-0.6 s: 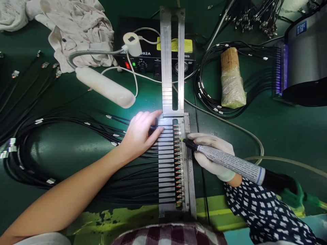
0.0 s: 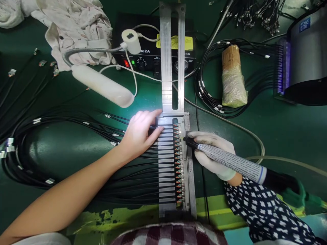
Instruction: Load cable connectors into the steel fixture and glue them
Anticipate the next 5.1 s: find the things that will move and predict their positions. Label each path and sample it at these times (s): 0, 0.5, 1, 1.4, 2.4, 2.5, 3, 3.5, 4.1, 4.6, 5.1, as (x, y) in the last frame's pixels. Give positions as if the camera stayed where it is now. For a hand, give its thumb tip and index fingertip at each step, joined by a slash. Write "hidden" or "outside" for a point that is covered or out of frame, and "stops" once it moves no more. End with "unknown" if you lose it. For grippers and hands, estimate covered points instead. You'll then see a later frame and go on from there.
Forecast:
black glue syringe with white label: (242, 167) (255, 179) (244, 174) (246, 177) (244, 174) (244, 174) (253, 189) (245, 183) (245, 184) (257, 197) (246, 192)
right hand: (193, 149)/(194, 143) (197, 156)/(199, 149) (194, 155)/(195, 149) (194, 157)/(195, 150) (194, 154)/(195, 148) (193, 154)/(195, 148) (197, 165)/(199, 155) (193, 163)/(194, 155) (194, 162)/(195, 155) (197, 169)/(200, 160) (193, 169)/(194, 159)

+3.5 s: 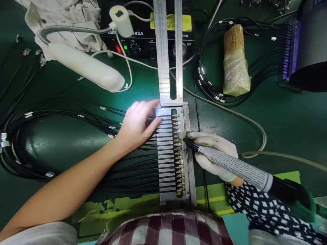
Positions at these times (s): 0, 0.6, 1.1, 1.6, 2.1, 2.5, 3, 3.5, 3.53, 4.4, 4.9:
black glue syringe with white label: (246, 171) (246, 171) (259, 184) (247, 179) (249, 181) (247, 180) (256, 186) (249, 183) (249, 183) (248, 183) (249, 194)
right hand: (193, 153)/(194, 144) (193, 152)/(194, 145) (197, 158)/(200, 149) (193, 158)/(194, 149) (194, 160)/(195, 151) (194, 158)/(195, 150) (197, 163)/(199, 153) (195, 161)/(196, 154) (195, 161)/(196, 154) (196, 161)/(197, 154) (195, 169)/(196, 160)

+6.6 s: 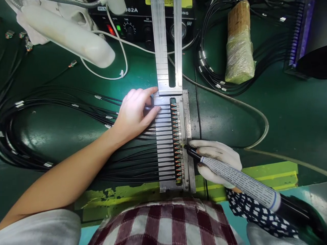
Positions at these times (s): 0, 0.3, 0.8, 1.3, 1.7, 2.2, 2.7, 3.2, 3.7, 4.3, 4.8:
black glue syringe with white label: (251, 186) (252, 187) (253, 187) (259, 196) (253, 195) (254, 195) (255, 196) (253, 192) (254, 204) stops
right hand: (195, 163)/(196, 154) (196, 163)/(197, 154) (197, 163)/(197, 155) (200, 166)/(200, 158) (197, 168)/(197, 160) (197, 170)/(197, 161) (198, 169)/(198, 160) (198, 167)/(197, 159) (197, 175)/(197, 166) stops

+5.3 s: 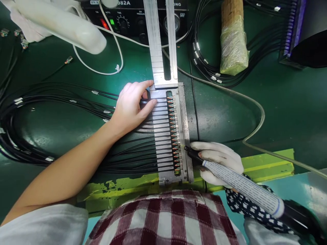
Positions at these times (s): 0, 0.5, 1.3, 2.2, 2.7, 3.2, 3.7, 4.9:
black glue syringe with white label: (253, 192) (248, 194) (250, 196) (255, 210) (249, 203) (251, 206) (251, 205) (248, 212)
right hand: (198, 167)/(197, 158) (196, 168)/(195, 162) (196, 171)/(195, 163) (198, 179)/(198, 171) (195, 175)/(196, 166) (196, 177)/(196, 169) (196, 175)/(196, 168) (195, 183)/(195, 173)

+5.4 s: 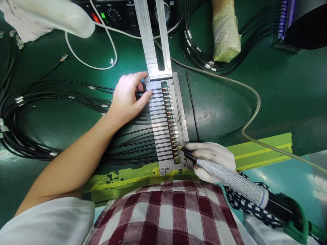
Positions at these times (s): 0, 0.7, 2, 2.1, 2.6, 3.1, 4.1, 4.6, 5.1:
black glue syringe with white label: (243, 186) (243, 186) (243, 194) (242, 193) (245, 197) (243, 193) (245, 200) (247, 203) (245, 200)
right hand: (193, 166)/(193, 157) (193, 166)/(193, 158) (193, 170)/(192, 162) (193, 170)/(192, 162) (193, 172)/(193, 164) (193, 169)/(192, 162) (194, 175)/(194, 167) (195, 177)/(194, 169) (194, 173)/(194, 166)

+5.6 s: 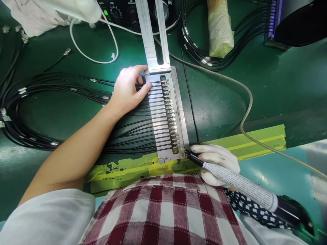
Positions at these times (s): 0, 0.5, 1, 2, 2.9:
black glue syringe with white label: (250, 189) (240, 185) (242, 187) (240, 185) outside
left hand: (153, 84)/(149, 70) (153, 84)/(147, 69) (155, 84)/(147, 69) (152, 84)/(147, 70) (240, 46)/(234, 15)
right hand: (198, 167)/(197, 157) (193, 165)/(192, 156) (195, 166)/(193, 159) (192, 166)/(192, 156) outside/(322, 77)

